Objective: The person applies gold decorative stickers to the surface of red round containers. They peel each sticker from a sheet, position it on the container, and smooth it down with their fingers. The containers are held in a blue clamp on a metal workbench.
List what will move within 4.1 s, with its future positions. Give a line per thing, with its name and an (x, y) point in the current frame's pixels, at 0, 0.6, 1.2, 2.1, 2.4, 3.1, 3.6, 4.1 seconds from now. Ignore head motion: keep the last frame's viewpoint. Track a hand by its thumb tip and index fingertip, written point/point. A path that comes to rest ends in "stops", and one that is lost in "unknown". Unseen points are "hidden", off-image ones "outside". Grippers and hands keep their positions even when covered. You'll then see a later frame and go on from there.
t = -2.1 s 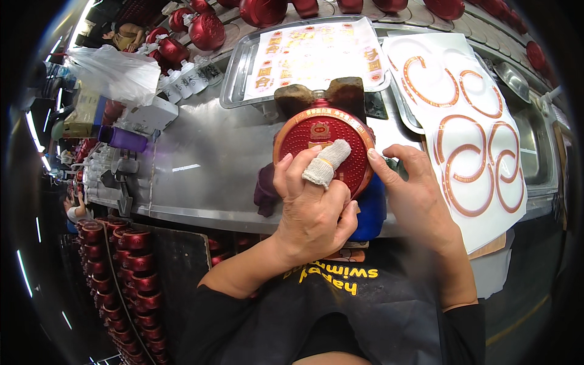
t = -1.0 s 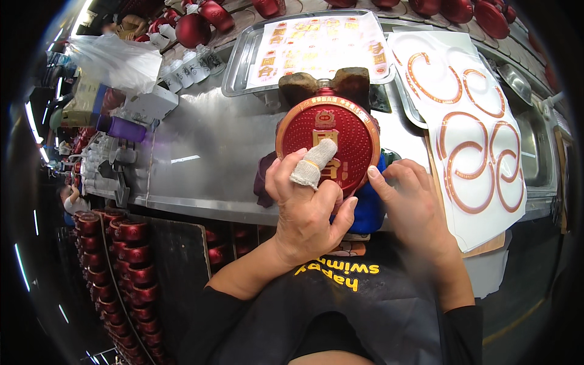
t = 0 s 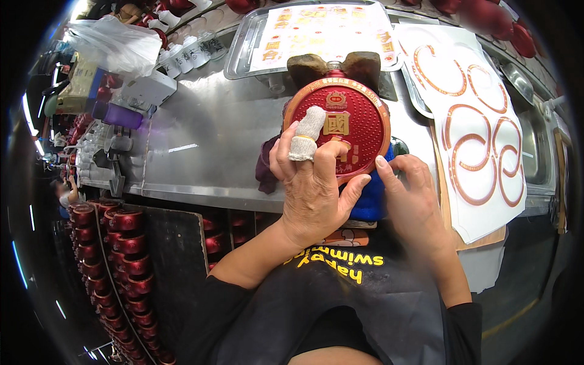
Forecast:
left hand: (364, 178)/(343, 144) (364, 176)/(340, 141) (341, 189)/(320, 158) (311, 170)/(305, 169) (313, 165)/(306, 167) (334, 175)/(295, 141) (334, 171)/(292, 133) (303, 158)/(290, 125)
right hand: (397, 189)/(378, 160) (393, 190)/(374, 158) (381, 200)/(365, 169) (378, 204)/(352, 176) stops

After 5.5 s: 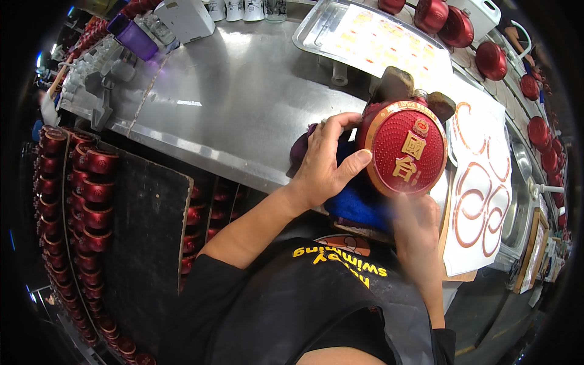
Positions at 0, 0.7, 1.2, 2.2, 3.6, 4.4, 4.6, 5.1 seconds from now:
left hand: (367, 155)/(351, 116) (369, 156)/(354, 122) (366, 160)/(348, 117) (378, 190)/(355, 125) (385, 191)/(357, 121) (387, 197)/(357, 117) (381, 192)/(353, 118) (364, 177)/(356, 121)
right hand: (401, 222)/(396, 191) (400, 222)/(396, 191) (401, 223)/(396, 192) (393, 195)/(442, 159) (398, 192)/(442, 157) (399, 189)/(441, 156) (396, 192)/(441, 158) (399, 194)/(443, 158)

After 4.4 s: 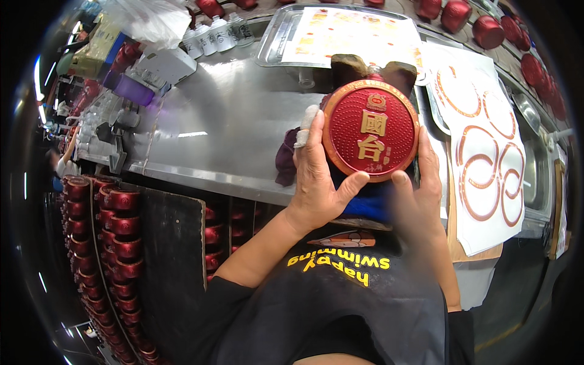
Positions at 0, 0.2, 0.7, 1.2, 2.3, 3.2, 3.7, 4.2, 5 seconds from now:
green plastic scraper: hidden hidden hidden hidden hidden (458, 162) (441, 166) (434, 169) hidden
left hand: (369, 183)/(317, 114) (362, 180)/(316, 115) (339, 168)/(324, 117) (334, 162)/(325, 115) (335, 160)/(325, 115) (351, 169)/(326, 131) (343, 165)/(334, 156) (340, 148)/(325, 136) (328, 158)/(316, 136)
right hand: (384, 172)/(422, 128) (382, 176)/(423, 130) (384, 177)/(425, 129) (387, 179)/(429, 129) (386, 178)/(429, 131) (445, 163)/(465, 122) (429, 169)/(441, 132) (423, 169)/(434, 136) (418, 170)/(426, 141)

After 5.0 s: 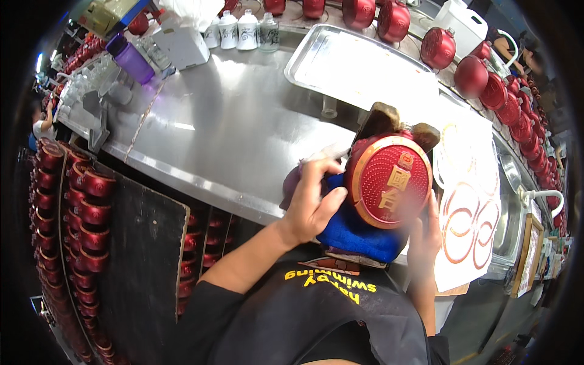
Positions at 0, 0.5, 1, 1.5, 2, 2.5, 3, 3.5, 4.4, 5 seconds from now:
green plastic scraper: hidden hidden hidden hidden hidden hidden (431, 236) (433, 216) (420, 222) (420, 224)
left hand: (345, 197)/(337, 173) (384, 180)/(388, 137) (386, 166)/(397, 137) (360, 224)/(348, 156) (339, 190)/(330, 151) (391, 195)/(393, 143) (368, 262)/(383, 241) (363, 212)/(338, 146) (376, 219)/(348, 149) (379, 223)/(367, 154)
right hand: (414, 217)/(425, 193) (406, 222)/(421, 193) (409, 225)/(425, 195) (401, 225)/(423, 195) (401, 224)/(425, 195) (399, 229)/(418, 199) (416, 238)/(429, 223) (422, 210)/(432, 201) (414, 221)/(426, 210) (418, 223)/(425, 214)

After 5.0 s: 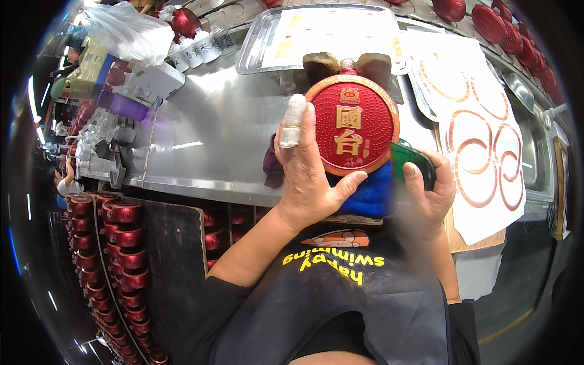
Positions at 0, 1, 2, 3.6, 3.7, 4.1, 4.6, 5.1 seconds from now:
purple cloth: (273, 162) (309, 158) (360, 151) (320, 131) (325, 125) (326, 112) (298, 163) (259, 159)
green plastic scraper: (412, 166) (408, 163) (441, 173) hidden hidden hidden hidden hidden
left hand: (362, 176)/(307, 107) (313, 174)/(305, 150) (375, 200)/(385, 181) (316, 119)/(323, 90) (321, 110)/(330, 82) (357, 157)/(371, 132) (280, 162)/(280, 134) (349, 188)/(340, 138)
right hand: (407, 165)/(415, 153) (398, 166)/(406, 152) (453, 170)/(456, 154) (368, 181)/(396, 121) (368, 181)/(397, 122) (368, 178)/(399, 121) stops

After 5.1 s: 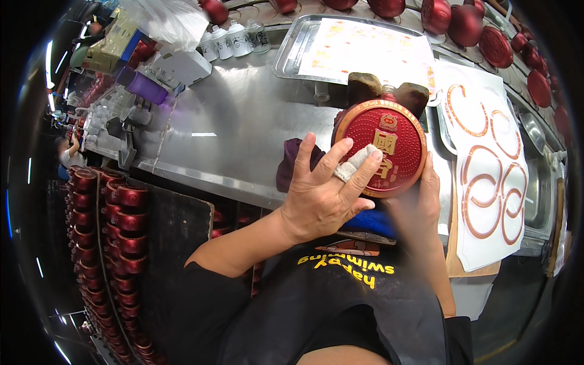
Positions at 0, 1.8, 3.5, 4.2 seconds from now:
round red bottle with gold decals: (381, 147) (363, 179) hidden hidden
plain round red bottle: hidden hidden (129, 276) (379, 149)
left hand: (373, 208)/(371, 160) (364, 130)/(351, 123) (117, 267)/(116, 270) (370, 120)/(372, 105)

